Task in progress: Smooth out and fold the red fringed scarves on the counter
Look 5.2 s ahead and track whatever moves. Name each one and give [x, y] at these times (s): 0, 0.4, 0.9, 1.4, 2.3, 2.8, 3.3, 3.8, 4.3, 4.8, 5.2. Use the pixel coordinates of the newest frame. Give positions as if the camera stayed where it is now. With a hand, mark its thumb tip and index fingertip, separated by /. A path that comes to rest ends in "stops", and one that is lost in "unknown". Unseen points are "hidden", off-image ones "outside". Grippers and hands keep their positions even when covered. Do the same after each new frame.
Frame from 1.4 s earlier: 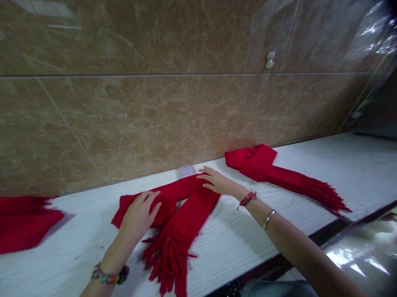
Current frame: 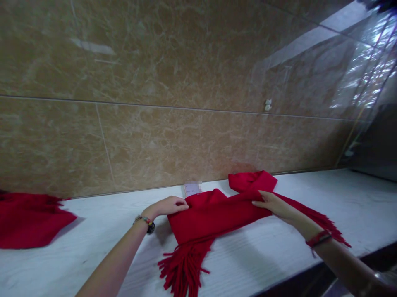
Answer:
red fringed scarf: [208, 219] [206, 217] [209, 209] [203, 188] [110, 210] [131, 226] [140, 223] [141, 222] [140, 219] [153, 218] [161, 216]
left hand: [188, 208]/[187, 212] [192, 213]/[190, 214] [196, 211]/[198, 207] [182, 191]/[180, 192] unknown
right hand: [250, 203]/[243, 197] [228, 212]/[220, 198] [227, 197]/[222, 195] [253, 154]/[249, 156] [227, 177]/[230, 183] [214, 197]/[218, 199] [232, 204]/[231, 199] [230, 216]/[221, 211] [241, 213]/[226, 208] [245, 212]/[233, 208] [251, 214]/[239, 210]

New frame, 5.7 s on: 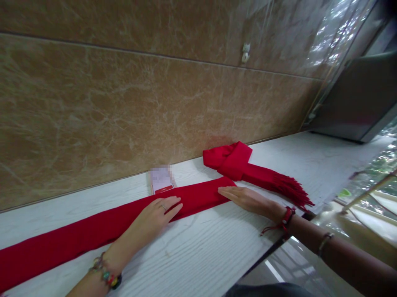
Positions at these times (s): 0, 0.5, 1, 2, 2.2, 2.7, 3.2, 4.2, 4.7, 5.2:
red fringed scarf: [102, 229] [108, 228] [106, 228] [102, 234] [97, 236] [96, 237] [93, 234] [60, 256] [86, 247] [64, 250]
left hand: [168, 213]/[182, 206] [168, 215]/[183, 209] [174, 216]/[183, 210] [176, 217]/[182, 213] [175, 215]/[180, 210] [177, 228]/[182, 227] [149, 233]/[162, 217] [139, 248]/[141, 216] [69, 273]/[85, 243] [119, 249]/[125, 240]
right hand: [231, 197]/[218, 194] [240, 194]/[227, 192] [241, 197]/[230, 194] [229, 200]/[219, 197] [223, 199]/[215, 196] [231, 211]/[219, 208] [239, 215]/[223, 201] [150, 245]/[140, 223] [150, 236]/[139, 230] [163, 232]/[145, 230]

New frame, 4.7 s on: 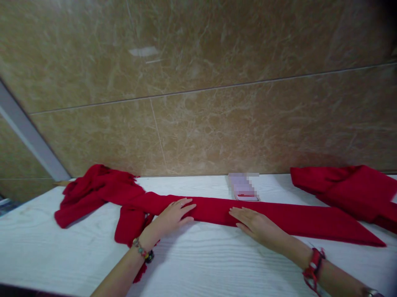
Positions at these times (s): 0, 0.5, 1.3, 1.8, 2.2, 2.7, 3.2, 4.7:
red fringed scarf: [197, 209] [188, 205] [188, 204] [188, 204] [188, 204] [191, 205] [183, 205] [188, 206]
left hand: [192, 219]/[196, 206] [216, 221]/[218, 217] [214, 212]/[215, 211] [215, 219]/[215, 218] [212, 220]/[216, 220] [220, 223]/[225, 209] [215, 222]/[217, 207] [224, 225]/[227, 211]
right hand: [238, 224]/[227, 215] [250, 226]/[234, 217] [252, 220]/[237, 214] [252, 222]/[254, 227] [253, 225]/[255, 230] [243, 241]/[233, 215] [238, 220]/[235, 200] [275, 222]/[271, 202]

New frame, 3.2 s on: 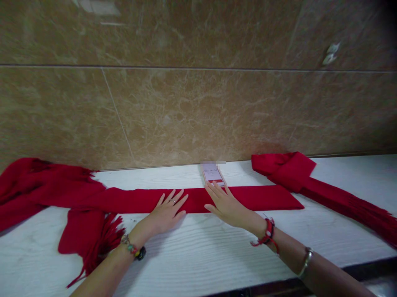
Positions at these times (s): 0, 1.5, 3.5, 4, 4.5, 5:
red fringed scarf: [152, 200] [158, 200] [157, 204] [155, 208] [158, 210] [157, 211]
left hand: [186, 212]/[188, 197] [194, 213]/[197, 199] [85, 214]/[83, 211] outside/[11, 204] outside/[9, 241] [27, 249]/[46, 234]
right hand: [207, 206]/[205, 188] [237, 203]/[235, 186] [191, 217]/[187, 198] [191, 217]/[187, 199] [192, 218]/[187, 200] [162, 230]/[155, 214]

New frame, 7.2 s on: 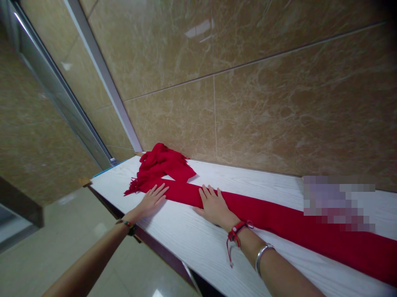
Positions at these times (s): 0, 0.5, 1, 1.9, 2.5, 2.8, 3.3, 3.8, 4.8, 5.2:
left hand: [163, 197]/[167, 188] [167, 187]/[167, 181] [158, 188]/[162, 182] [149, 189]/[160, 185] [137, 192]/[147, 187] [167, 191]/[173, 184] [172, 194]/[174, 185] [153, 190]/[155, 183] [210, 195]/[212, 184] [211, 196]/[214, 186]
right hand: [193, 206]/[200, 189] [193, 205]/[200, 189] [194, 204]/[200, 189] [197, 205]/[190, 200] [197, 206]/[190, 201] [193, 209]/[186, 203] [196, 210]/[193, 194] unknown

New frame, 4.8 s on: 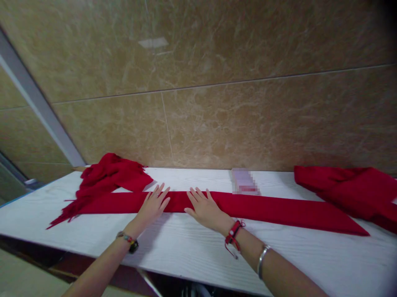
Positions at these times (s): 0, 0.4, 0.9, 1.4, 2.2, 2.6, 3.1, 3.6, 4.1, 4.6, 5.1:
red fringed scarf: [189, 202] [189, 200] [194, 198] [200, 198] [197, 198] [198, 199] [199, 199] [196, 199] [196, 199] [197, 199] [192, 199]
left hand: [166, 200]/[168, 189] [168, 201]/[171, 191] [229, 201]/[232, 190] [243, 217]/[248, 207] [242, 211]/[243, 213] [245, 219]/[248, 210] [233, 207]/[236, 197] [240, 213]/[246, 203] [224, 203]/[225, 192] [230, 208]/[232, 196] [209, 193]/[207, 191]
right hand: [186, 210]/[188, 194] [242, 219]/[239, 202] [266, 211]/[260, 197] [286, 212]/[276, 197] [280, 219]/[268, 213] [266, 224]/[254, 208] [303, 218]/[294, 207] [312, 206]/[301, 197] [322, 205]/[317, 200] [259, 221]/[260, 224] [251, 206]/[246, 196]

